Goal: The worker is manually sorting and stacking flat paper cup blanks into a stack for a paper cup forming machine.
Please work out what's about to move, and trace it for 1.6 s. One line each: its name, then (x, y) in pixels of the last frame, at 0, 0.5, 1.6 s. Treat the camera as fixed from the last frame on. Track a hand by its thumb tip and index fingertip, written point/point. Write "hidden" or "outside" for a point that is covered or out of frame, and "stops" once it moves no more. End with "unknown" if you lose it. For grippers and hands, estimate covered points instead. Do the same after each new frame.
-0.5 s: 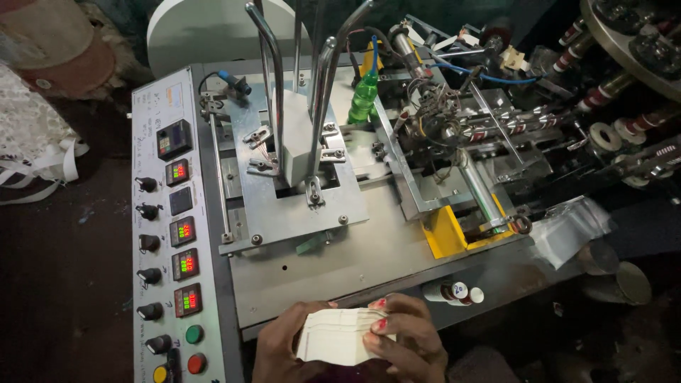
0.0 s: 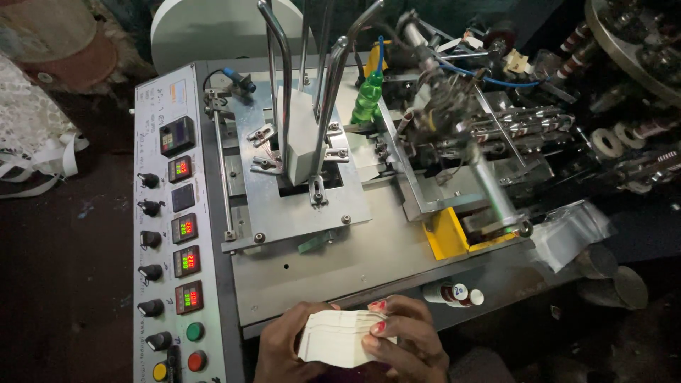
stack of white paper cup blanks: (340, 337) (319, 298) (354, 299)
left hand: (341, 352)/(332, 311) (301, 303)/(305, 273) (333, 308)/(333, 275)
right hand: (373, 372)/(362, 342) (350, 317)/(325, 277) (362, 313)/(367, 287)

